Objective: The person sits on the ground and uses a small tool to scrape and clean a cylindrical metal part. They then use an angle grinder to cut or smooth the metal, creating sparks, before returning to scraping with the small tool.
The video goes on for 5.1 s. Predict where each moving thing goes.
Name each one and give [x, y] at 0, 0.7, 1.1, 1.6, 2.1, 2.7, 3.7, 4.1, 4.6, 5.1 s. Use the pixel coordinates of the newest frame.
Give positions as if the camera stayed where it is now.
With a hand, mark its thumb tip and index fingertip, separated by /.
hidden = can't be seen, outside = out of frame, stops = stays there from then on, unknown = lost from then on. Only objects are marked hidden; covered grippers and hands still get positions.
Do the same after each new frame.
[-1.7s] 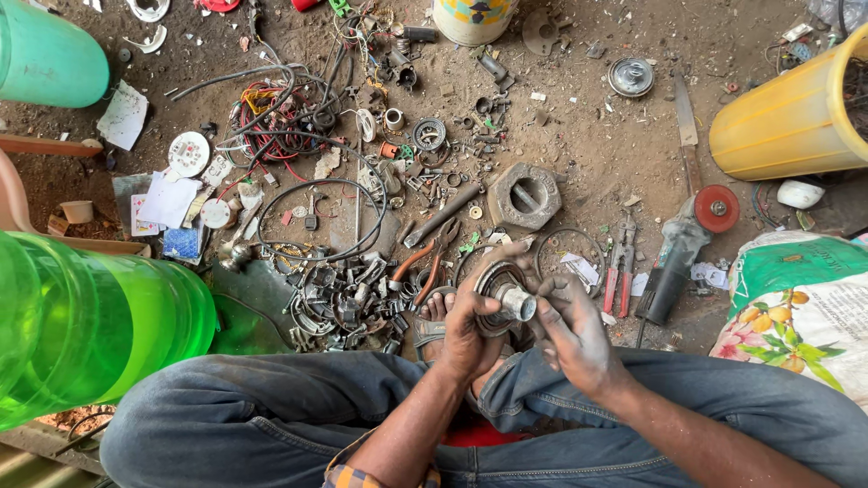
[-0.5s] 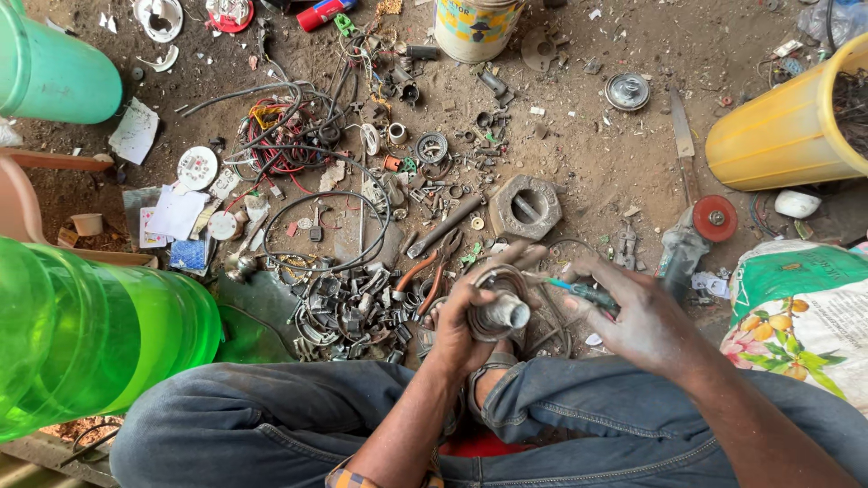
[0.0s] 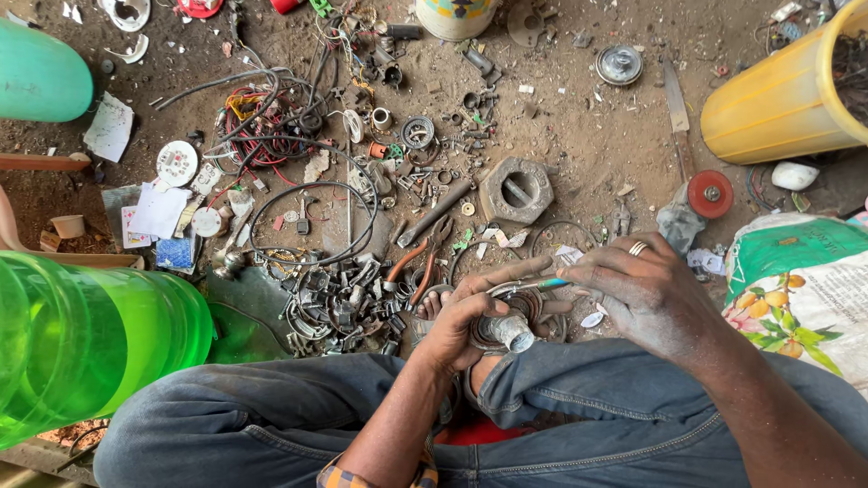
round metal part with cylindrical hub: [505, 324] [504, 313] [506, 319] [511, 314] [508, 362] [517, 353] [513, 323] [507, 307] [493, 291] [487, 290]
small teal-handled screwdriver: [548, 285] [567, 272] [560, 277] [555, 283] [554, 342] [570, 335] [555, 303] [556, 305] [560, 307] [588, 261]
thin copper ring: hidden hidden hidden hidden hidden hidden hidden hidden [499, 294] [536, 253]
left hand: [498, 312]/[541, 268] [495, 283]/[523, 262] [493, 279]/[526, 279] [496, 279]/[520, 284] [522, 322]/[533, 335] [519, 295]/[551, 323] [511, 296]/[542, 287] [492, 284]/[519, 254] [466, 268]/[508, 244] [453, 260]/[487, 249]
right hand: [600, 298]/[567, 274] [605, 294]/[573, 266] [605, 303]/[573, 270] [596, 298]/[571, 278] [579, 344]/[567, 329] [576, 347]/[579, 331] [541, 322]/[560, 312] [541, 316]/[551, 310] [531, 317]/[526, 295] [567, 272]/[574, 265]

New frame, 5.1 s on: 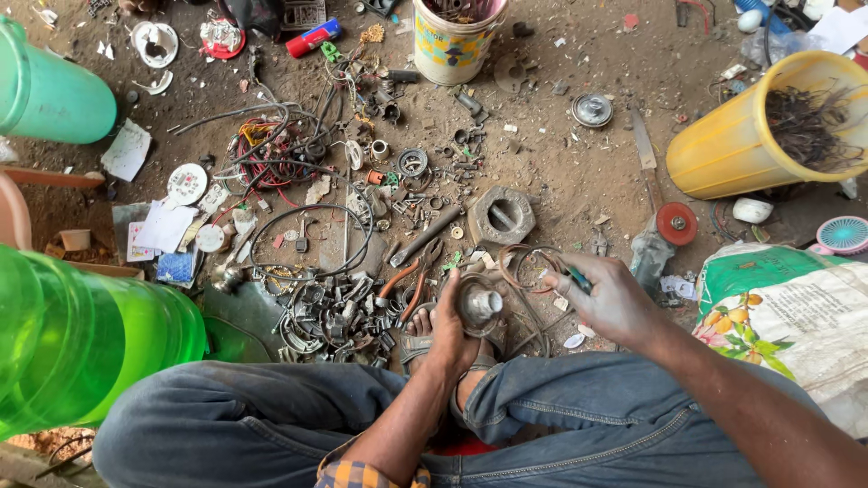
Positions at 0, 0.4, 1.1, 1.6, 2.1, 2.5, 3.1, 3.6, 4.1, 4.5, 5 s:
round metal part with cylindrical hub: [480, 304] [469, 296] [486, 301] [490, 307] [492, 319] [495, 313] [497, 309] [499, 322] [500, 315] [503, 316] [501, 331]
small teal-handled screwdriver: [574, 275] [563, 272] [532, 285] [529, 297] [540, 307] [542, 299] [542, 294] [543, 308] [540, 299] [538, 298] [541, 315]
thin copper ring: [526, 267] [487, 233] [424, 177] stops
left hand: [450, 273]/[481, 266] [432, 271]/[470, 257] [440, 267]/[504, 249] [462, 273]/[504, 264] [467, 276]/[510, 279] [466, 274]/[511, 275] [470, 276]/[507, 267] [475, 277]/[518, 280] [472, 277]/[513, 274] [482, 279]/[517, 277] [500, 288]/[523, 304]
right hand: [554, 284]/[561, 279] [551, 282]/[551, 264] [563, 314]/[539, 278] [568, 331]/[539, 294] [550, 319]/[542, 303] [554, 311]/[551, 297] [556, 313]/[552, 292] [558, 317]/[555, 306] [555, 317]/[554, 295] [555, 322]/[552, 298] [550, 326]/[554, 319]

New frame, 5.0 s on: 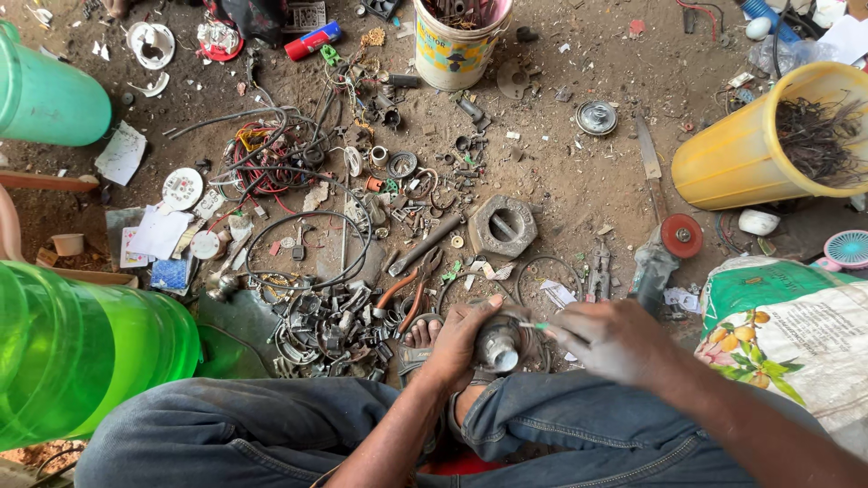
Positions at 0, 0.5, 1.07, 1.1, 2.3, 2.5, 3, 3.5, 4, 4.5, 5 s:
round metal part with cylindrical hub: [499, 344] [505, 341] [503, 348] [503, 350] [501, 340] [496, 323] [484, 316] [483, 318] [482, 318] [483, 315] [483, 309]
small teal-handled screwdriver: [540, 327] [539, 324] [552, 330] [551, 333] [556, 324] [557, 312] [536, 341] [529, 354] [525, 350] [512, 347] [509, 337]
left hand: [498, 301]/[522, 316] [502, 299]/[526, 313] [496, 301]/[528, 313] [498, 302]/[529, 317] [479, 287]/[529, 302] [450, 285]/[500, 270] [442, 286]/[485, 279] [438, 316]/[476, 285] [454, 328]/[466, 289] [445, 303]/[466, 293] [451, 296]/[463, 283]
right hand: [550, 339]/[553, 331] [547, 336]/[546, 321] [544, 339]/[546, 330] [546, 342]/[547, 334] [538, 337]/[541, 324] [537, 320]/[541, 310] [519, 346]/[523, 334] [509, 356]/[520, 360] [505, 351]/[515, 356] [506, 350]/[509, 338] [506, 344]/[504, 330]

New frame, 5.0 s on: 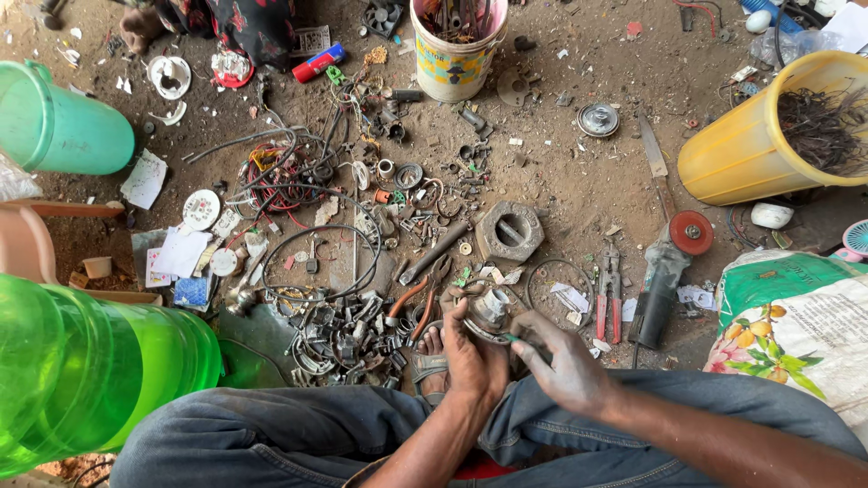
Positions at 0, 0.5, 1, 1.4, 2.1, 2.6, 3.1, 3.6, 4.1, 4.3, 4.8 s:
round metal part with cylindrical hub: [490, 313] [506, 315] [479, 306] [476, 310] [496, 323] [490, 335] [490, 333] [502, 339] [505, 323] [508, 331] [515, 340]
small teal-handled screwdriver: [517, 340] [532, 315] [524, 328] [534, 298] [530, 295] [537, 316] [531, 308] [543, 317] [527, 303] [523, 304] [515, 315]
left hand: [457, 301]/[469, 288] [483, 315]/[486, 283] [433, 280]/[468, 273] [443, 286]/[485, 253] [476, 306]/[506, 270] [480, 298]/[523, 296] [478, 296]/[523, 292] [495, 301]/[537, 302] [477, 292]/[510, 276] [487, 294]/[518, 284] [488, 299]/[521, 291]
right hand: [514, 347]/[512, 333] [535, 325]/[537, 317] [551, 342]/[524, 316] [574, 327]/[547, 300] [570, 323]/[542, 296] [567, 332]/[543, 311] [569, 334]/[542, 309] [561, 331]/[548, 315] [551, 329]/[535, 296] [561, 332]/[534, 303] [543, 331]/[526, 308]

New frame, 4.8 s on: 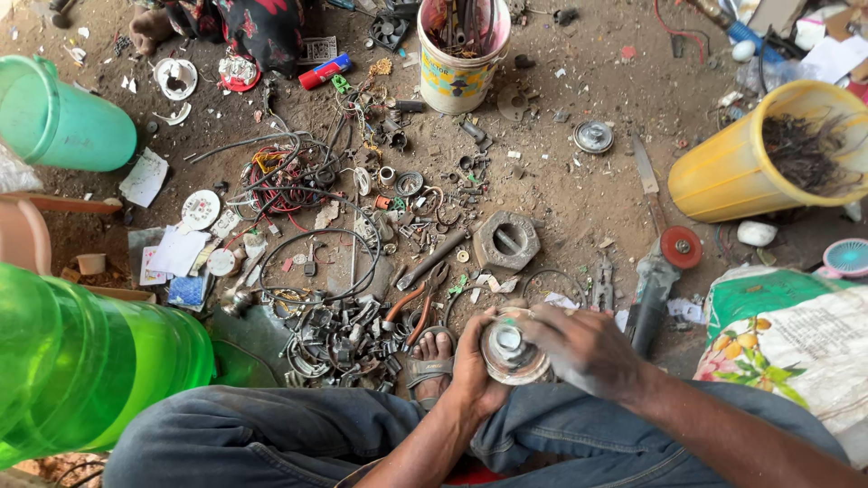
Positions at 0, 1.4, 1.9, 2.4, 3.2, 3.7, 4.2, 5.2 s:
round metal part with cylindrical hub: [513, 347] [504, 348] [520, 364] [532, 369] [506, 348] [504, 344] [503, 336] [514, 357]
small teal-handled screwdriver: [513, 323] [539, 319] [539, 337] hidden hidden hidden [537, 310] [551, 337]
left hand: [486, 307]/[519, 299] [492, 304]/[518, 314] [508, 315]/[515, 324] [516, 317]/[526, 323] [482, 295]/[527, 321] [484, 307]/[528, 299] [473, 297]/[515, 293] [498, 309]/[535, 321]
right hand: [540, 339]/[524, 316] [556, 332]/[539, 311] [533, 353]/[540, 337] [543, 361]/[550, 345] [524, 381]/[532, 368] [571, 332]/[541, 290] [574, 337]/[552, 313] [562, 346]/[553, 331]

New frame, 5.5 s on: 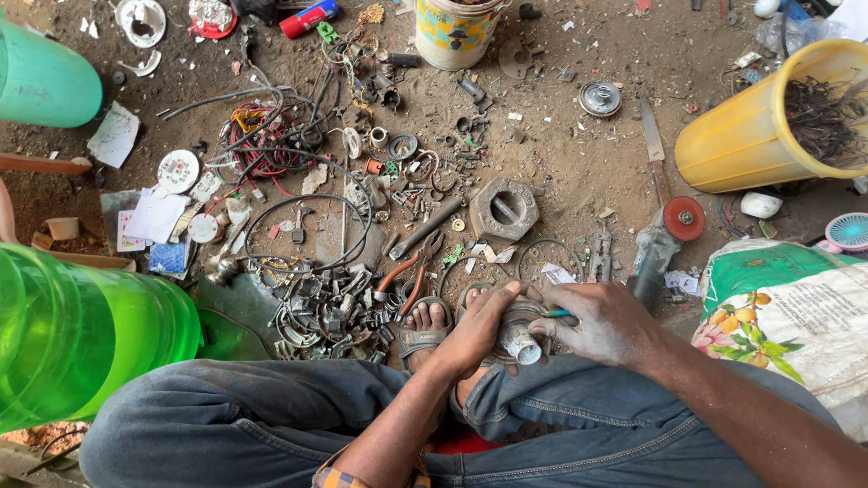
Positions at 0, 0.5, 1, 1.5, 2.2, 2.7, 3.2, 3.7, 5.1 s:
round metal part with cylindrical hub: [519, 335] [519, 341] [529, 312] [531, 321] [533, 322] [540, 329] [541, 329] [543, 332] [550, 327]
small teal-handled screwdriver: [556, 313] [547, 319] [576, 290] [566, 301] [576, 295] [579, 304] [573, 311] [570, 320] [589, 310]
left hand: [507, 284]/[533, 295] [515, 289]/[530, 305] [500, 285]/[540, 277] [511, 282]/[545, 279] [513, 278]/[547, 275] [526, 286]/[552, 286] [528, 289]/[550, 290] [534, 290]/[555, 304] [531, 286]/[565, 285]
right hand: [539, 327]/[546, 301] [541, 340]/[549, 316] [553, 303]/[553, 292] [552, 315]/[554, 295] [545, 311]/[546, 294] [548, 318]/[548, 302] [542, 325]/[540, 306] [539, 325]/[540, 313] [558, 317]/[558, 306]

